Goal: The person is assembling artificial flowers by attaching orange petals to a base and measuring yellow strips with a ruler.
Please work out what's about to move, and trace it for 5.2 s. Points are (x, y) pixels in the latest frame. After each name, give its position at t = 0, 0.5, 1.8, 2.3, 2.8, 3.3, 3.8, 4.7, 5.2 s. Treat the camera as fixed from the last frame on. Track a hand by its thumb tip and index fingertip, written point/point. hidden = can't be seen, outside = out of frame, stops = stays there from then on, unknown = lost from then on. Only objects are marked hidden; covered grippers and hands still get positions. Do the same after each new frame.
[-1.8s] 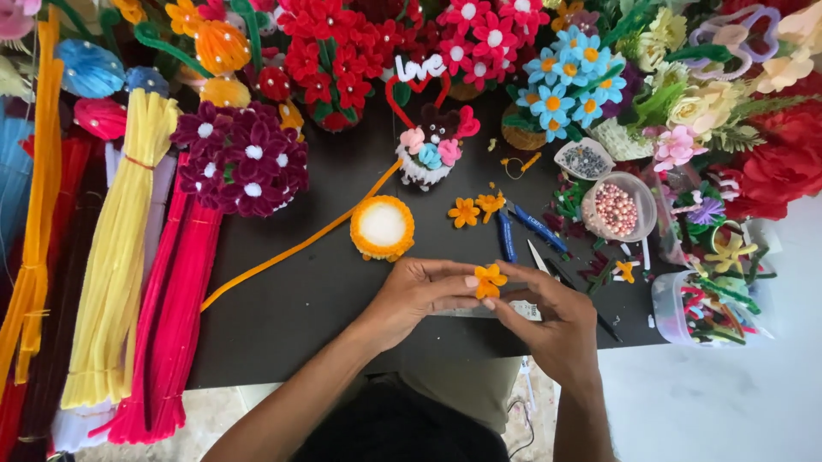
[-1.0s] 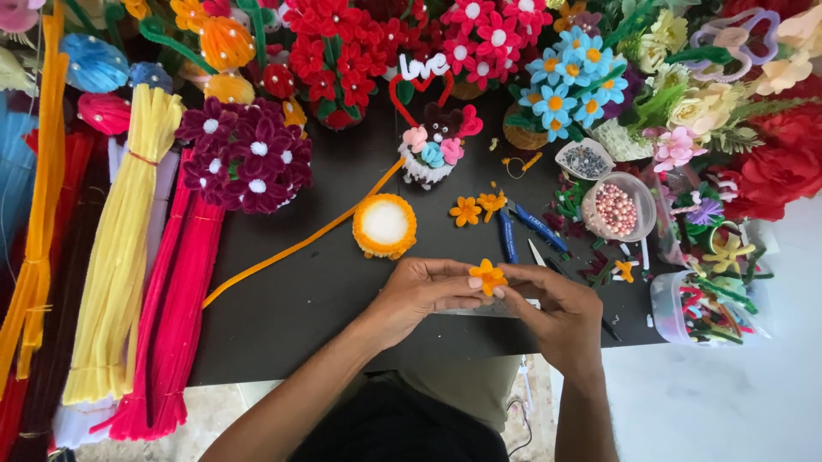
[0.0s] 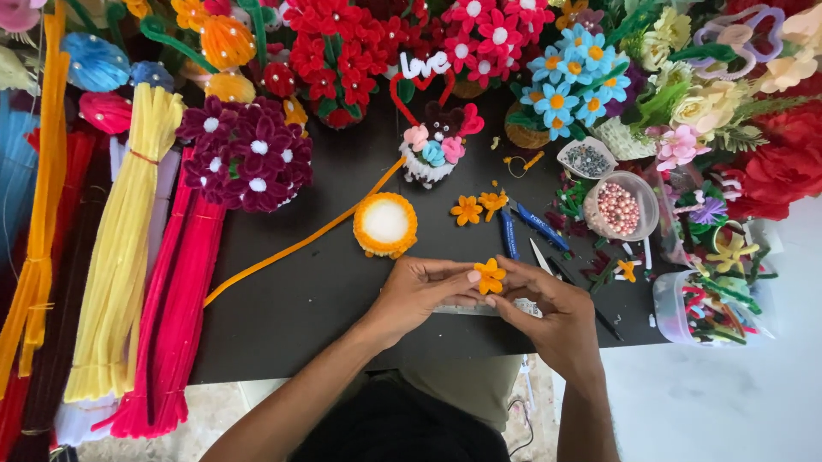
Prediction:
small orange pipe-cleaner flower: (489, 276) (488, 278) (493, 218) hidden hidden hidden (449, 221) stops
long orange pipe cleaner: (311, 237) (311, 237) (311, 237) (311, 237) (320, 235) (329, 248) (467, 332) (492, 319) (492, 319)
right hand: (494, 305)/(499, 259) (495, 303)/(500, 263) (492, 234)/(508, 217) (426, 199)/(429, 181) (398, 168)/(402, 171) (418, 235)/(405, 219) (458, 304)/(452, 300) (410, 309)/(400, 301) (408, 308)/(398, 299)

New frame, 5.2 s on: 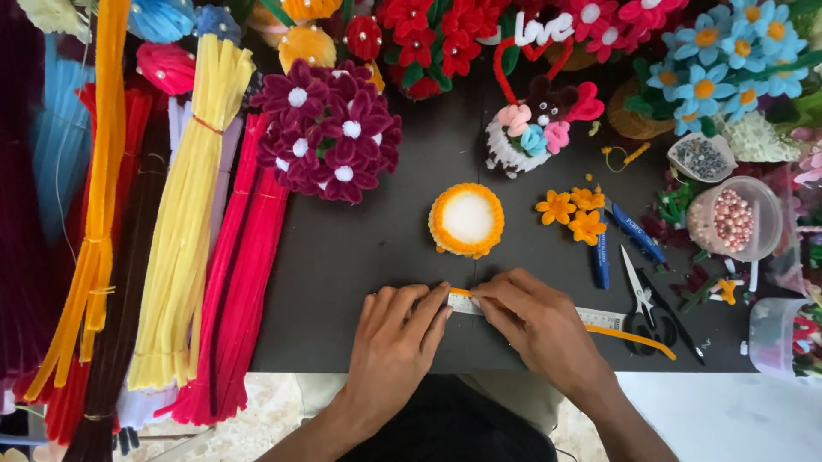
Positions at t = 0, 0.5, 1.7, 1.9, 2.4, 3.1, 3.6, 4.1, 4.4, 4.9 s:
long orange pipe cleaner: (566, 322) (567, 323) (567, 321) (567, 322) (566, 313) stops
right hand: (482, 306)/(471, 295) (481, 307)/(469, 295) (478, 306)/(473, 298) (478, 307)/(472, 299) (481, 295)/(483, 306) (476, 295)/(484, 307) (472, 295)/(483, 306) (471, 297)/(482, 307) (466, 295)/(481, 306) (473, 296)/(481, 307)

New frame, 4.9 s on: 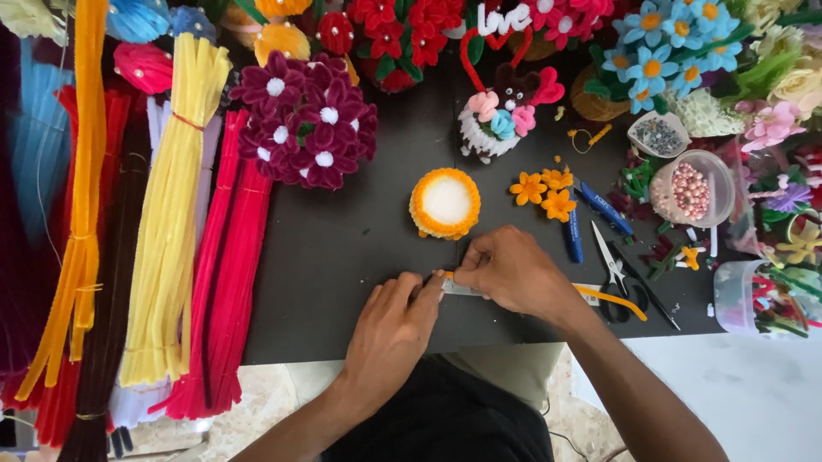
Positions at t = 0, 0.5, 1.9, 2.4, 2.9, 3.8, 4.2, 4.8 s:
left hand: (432, 295)/(440, 270) (433, 293)/(440, 271) (434, 295)/(442, 270) (434, 295)/(442, 271) (434, 296)/(442, 271) (435, 285)/(435, 267) (423, 282)/(436, 274) (448, 283)/(447, 279)

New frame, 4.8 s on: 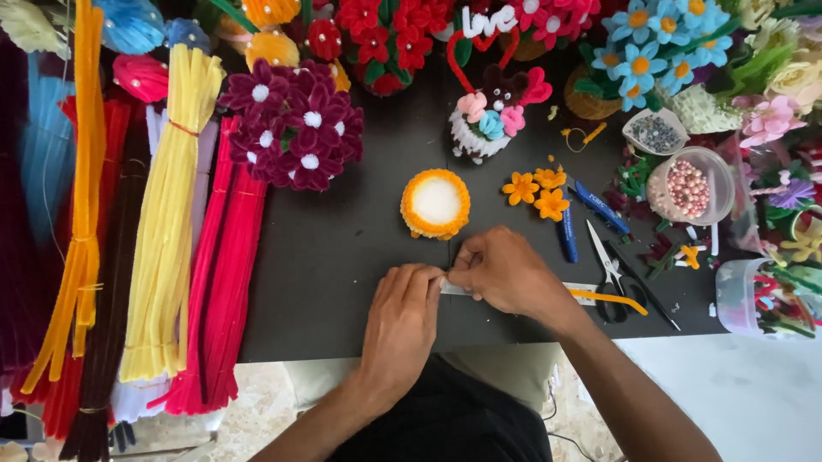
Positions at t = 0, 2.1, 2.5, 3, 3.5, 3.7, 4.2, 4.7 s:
long orange pipe cleaner: (545, 286) (614, 358) (611, 348) (575, 341) (560, 354) (555, 353) (554, 346) (552, 345)
left hand: (441, 284)/(440, 280) (498, 360)/(490, 344) (519, 325)/(526, 315) (506, 295)/(511, 294) (497, 287)/(504, 284) (497, 288)/(505, 285) (494, 280)/(500, 269) (502, 280)/(507, 274)
right hand: (456, 279)/(462, 289) (531, 346)/(551, 347) (525, 334)/(540, 324) (524, 313)/(525, 295) (516, 314)/(514, 291) (512, 314)/(509, 288) stops

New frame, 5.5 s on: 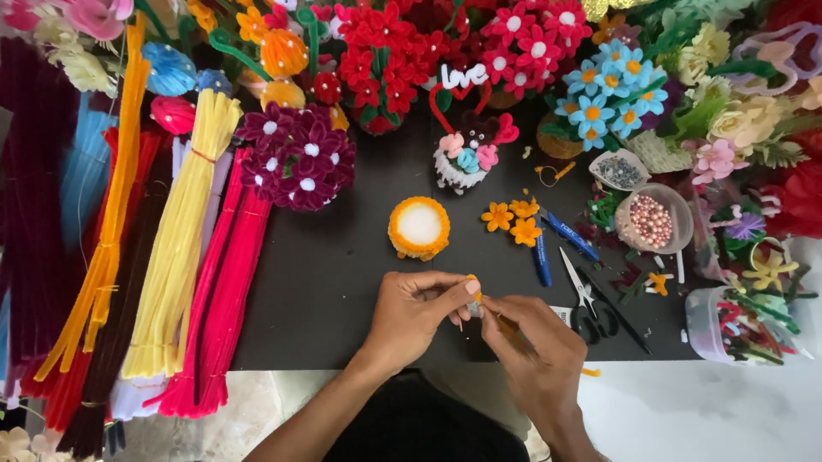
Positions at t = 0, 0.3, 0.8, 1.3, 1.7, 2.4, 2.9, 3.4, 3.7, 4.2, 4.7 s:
long orange pipe cleaner: (525, 340) (522, 337) (525, 326) (552, 313) (560, 306) (556, 275) (557, 270) (565, 274) (554, 285) (527, 311) (513, 319)
left hand: (475, 285)/(481, 284) (475, 285)/(480, 286) (475, 285)/(480, 288) (475, 294)/(481, 296) (474, 306)/(477, 310) (464, 304)/(471, 296) (470, 291)/(478, 289) (475, 286)/(487, 282) (474, 277)/(483, 279) (472, 273)/(477, 271) (473, 274)/(481, 264)
right hand: (485, 315)/(483, 301) (481, 310)/(479, 301) (485, 309)/(478, 300) (485, 320)/(476, 308) (480, 326)/(479, 313) (490, 304)/(474, 292) (489, 294)/(484, 280) (486, 291)/(490, 279) (483, 282)/(488, 276) (492, 300)/(493, 272) (479, 303)/(482, 276)

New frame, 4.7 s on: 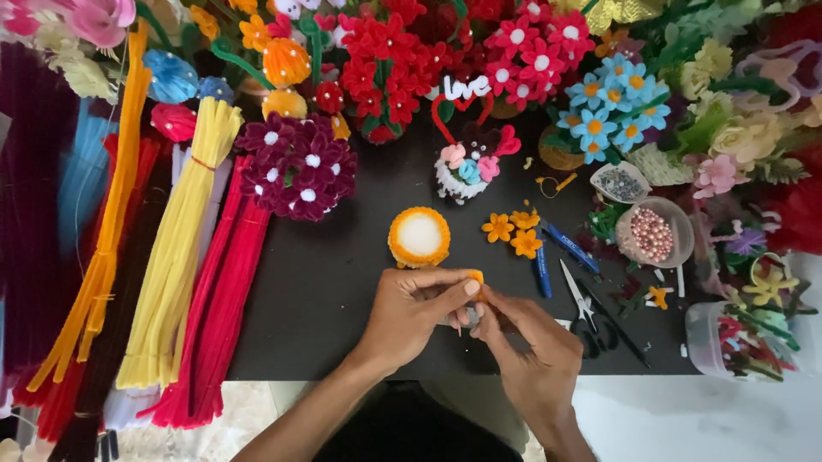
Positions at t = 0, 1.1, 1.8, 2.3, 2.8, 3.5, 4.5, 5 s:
long orange pipe cleaner: (514, 332) (517, 324) (545, 310) (532, 303) (528, 303) (540, 303) (500, 319) (499, 312)
left hand: (474, 287)/(482, 275) (474, 276)/(479, 275) (478, 294)/(480, 298) (470, 323)/(476, 328) (468, 323)/(476, 319) (471, 309)/(476, 309) (466, 286)/(474, 276) (465, 273)/(472, 272)
right hand: (479, 316)/(482, 288) (479, 305)/(479, 298) (485, 323)/(484, 310) (480, 332)/(486, 314) (490, 320)/(487, 312) (478, 309)/(485, 303) (471, 313)/(469, 284) (469, 312)/(472, 292)

